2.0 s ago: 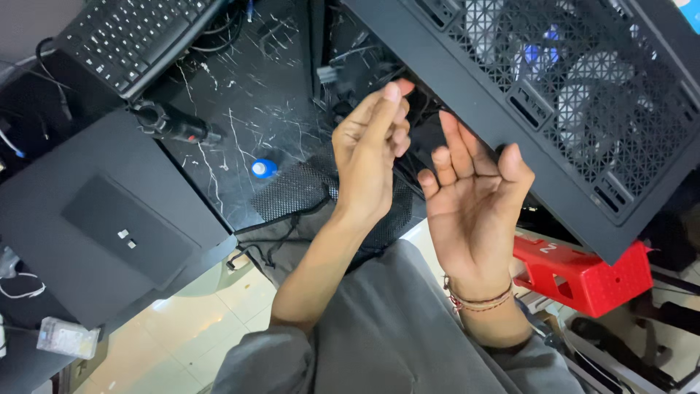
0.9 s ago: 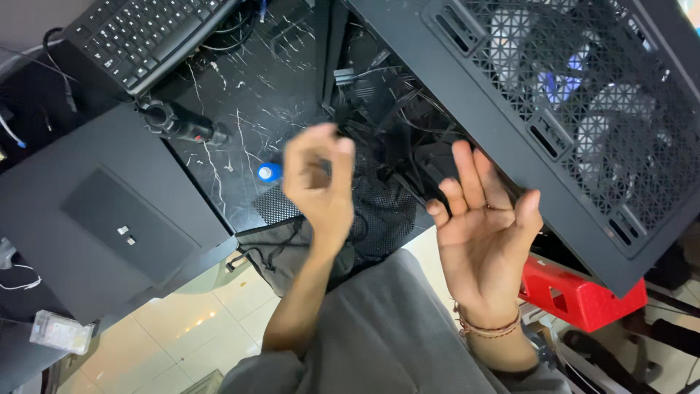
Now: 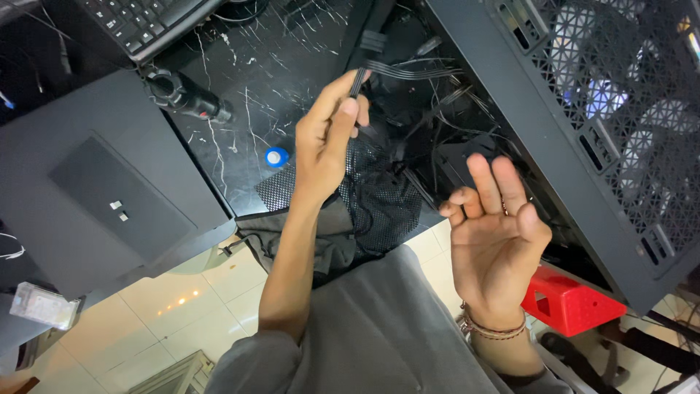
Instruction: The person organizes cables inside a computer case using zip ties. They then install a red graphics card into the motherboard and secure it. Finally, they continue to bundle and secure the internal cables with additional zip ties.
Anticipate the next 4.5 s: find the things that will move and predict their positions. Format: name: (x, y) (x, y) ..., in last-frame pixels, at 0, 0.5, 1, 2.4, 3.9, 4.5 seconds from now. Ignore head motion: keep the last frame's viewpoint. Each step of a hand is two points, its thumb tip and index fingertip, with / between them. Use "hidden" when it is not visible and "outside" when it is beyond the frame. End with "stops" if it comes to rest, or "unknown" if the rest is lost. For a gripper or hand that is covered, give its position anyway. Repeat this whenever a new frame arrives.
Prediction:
black flat SATA power cable: (363, 72) (338, 75) (353, 152) (357, 178) (332, 130) (349, 159)
left hand: (350, 103)/(362, 70) (333, 102)/(339, 74) (342, 175)/(357, 182) (289, 168)/(291, 157) (334, 71)/(312, 79) (331, 176)/(313, 120)
right hand: (526, 206)/(500, 164) (394, 193)/(384, 158) (353, 189)/(350, 156) (407, 159)/(427, 169) (377, 164)/(381, 156) (407, 163)/(412, 158)

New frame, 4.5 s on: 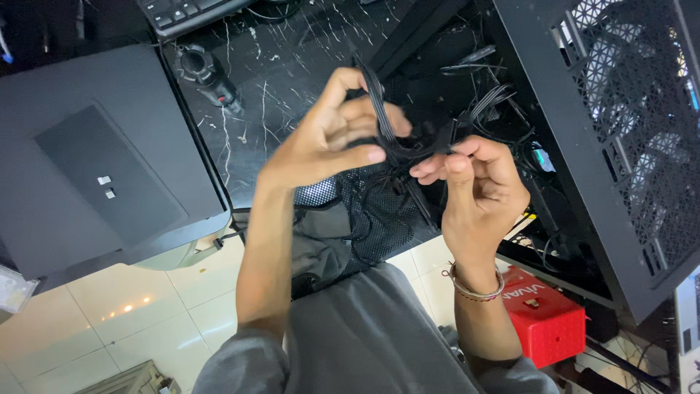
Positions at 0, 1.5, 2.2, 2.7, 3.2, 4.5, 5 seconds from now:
black flat SATA power cable: (399, 142) (384, 123) (387, 97) (397, 85) (356, 118) (472, 57) (473, 53)
left hand: (382, 155)/(372, 101) (312, 97)/(324, 127) (369, 95)/(370, 85) (399, 94)/(392, 107) (354, 125)/(369, 118) (468, 46)/(474, 50) (434, 60)/(483, 29)
right hand: (455, 152)/(456, 150) (433, 144)/(434, 150) (422, 136)/(423, 134) (396, 144)/(418, 106) (392, 146)/(418, 105) (392, 154)/(410, 116) (391, 157)/(410, 121)

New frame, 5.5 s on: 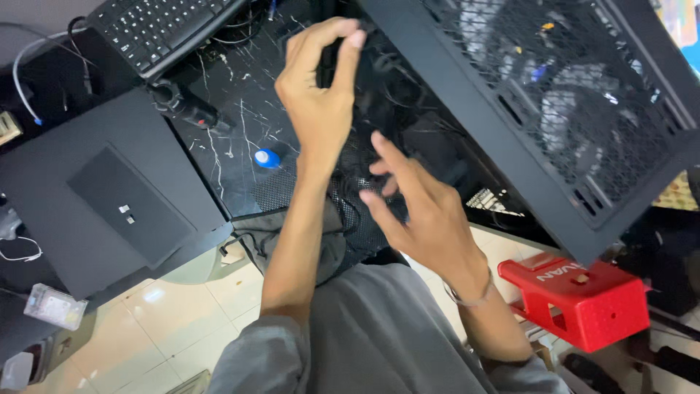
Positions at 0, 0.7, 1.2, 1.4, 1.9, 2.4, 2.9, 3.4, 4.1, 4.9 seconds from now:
black flat SATA power cable: (366, 49) (338, 52) (355, 52) (360, 54) (354, 49) (348, 60) (345, 61) (334, 47) (352, 50) hidden
left hand: (355, 35)/(357, 29) (345, 31)/(344, 16) (344, 40)/(343, 40) (340, 59)/(339, 51) (333, 33)/(325, 39) (328, 40)/(327, 54) (312, 53)/(319, 64) (349, 35)/(324, 10) (353, 24)/(341, 6) (494, 118)/(500, 111)
right hand: (366, 194)/(378, 139) (480, 259)/(477, 197) (344, 111)/(352, 52) (339, 99)/(350, 49) (322, 63)/(330, 47) (337, 63)/(327, 20) (325, 50)/(317, 30) (338, 57)/(318, 36) (338, 99)/(345, 50) (581, 195)/(568, 122)

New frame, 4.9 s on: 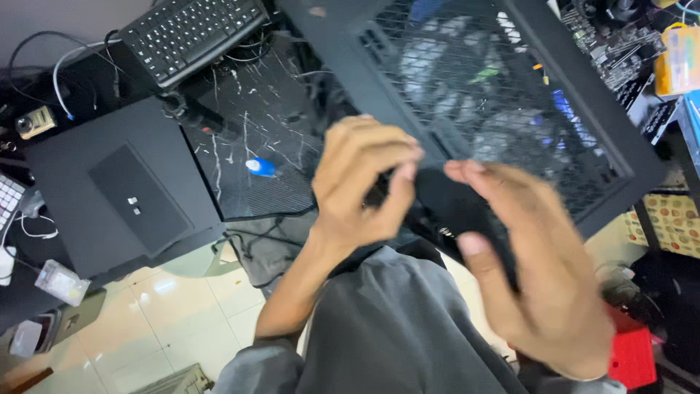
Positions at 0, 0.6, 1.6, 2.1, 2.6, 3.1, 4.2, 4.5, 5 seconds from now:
black computer case: (481, 109) (403, 153) (364, 201) (380, 184) (397, 172) (392, 155) (391, 157) (396, 164) (396, 164)
left hand: (408, 161)/(417, 156) (539, 66)/(495, 42) (374, 171)/(397, 162) (345, 239)/(325, 238) (312, 235)/(294, 231) (289, 216)/(266, 221) (303, 204)/(274, 210) (334, 174)/(322, 169) (316, 143)/(313, 148)
right hand: (470, 238)/(468, 173) (491, 105)/(472, 105) (403, 148)/(412, 120) (428, 137)/(449, 107) (452, 150)/(503, 111) (446, 143)/(513, 104) (413, 137)/(464, 95) (354, 163)/(344, 141) (349, 166)/(332, 155)

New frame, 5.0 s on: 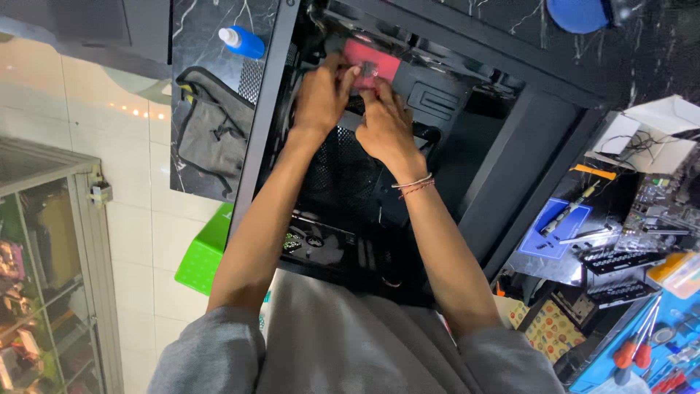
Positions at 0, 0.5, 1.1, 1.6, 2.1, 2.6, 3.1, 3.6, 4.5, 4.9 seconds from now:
black flat SATA power cable: (361, 69) (352, 70) (350, 76) (352, 76) (355, 76) (355, 76) (355, 74) (353, 72) (343, 70) (341, 62)
left hand: (355, 70)/(347, 70) (355, 77)/(340, 64) (345, 75)/(342, 60) (342, 72)/(343, 59) (343, 76)/(342, 63) (343, 77)/(343, 65) (347, 72)/(344, 63) (343, 72)/(315, 50) (339, 85)/(312, 52) (340, 95)/(323, 46)
right hand: (370, 123)/(362, 95) (377, 102)/(369, 80) (363, 79)/(360, 70) (361, 81)/(369, 66) (363, 91)/(371, 71) (362, 89)/(360, 70) (367, 67)/(362, 83) (365, 66)/(362, 76) (344, 64)/(346, 77) (347, 57)/(343, 63)

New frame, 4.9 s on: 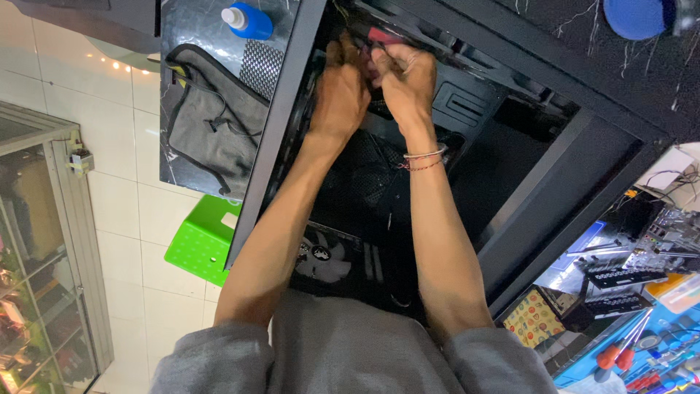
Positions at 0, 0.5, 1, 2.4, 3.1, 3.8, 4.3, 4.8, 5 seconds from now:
black flat SATA power cable: (366, 53) (361, 43) (364, 41) (360, 40) stops
left hand: (359, 88)/(345, 31) (361, 96)/(341, 37) (361, 68)/(365, 38) (357, 51)/(357, 39) (362, 32)/(352, 44) (357, 47)/(356, 29) (359, 48)/(352, 38) (351, 63)/(349, 42) (349, 59)/(354, 28)
right hand: (375, 50)/(370, 55) (369, 43)/(360, 53) (373, 35)/(368, 66) (389, 49)/(375, 54) (390, 51)/(378, 57) (392, 47)/(375, 55) stops

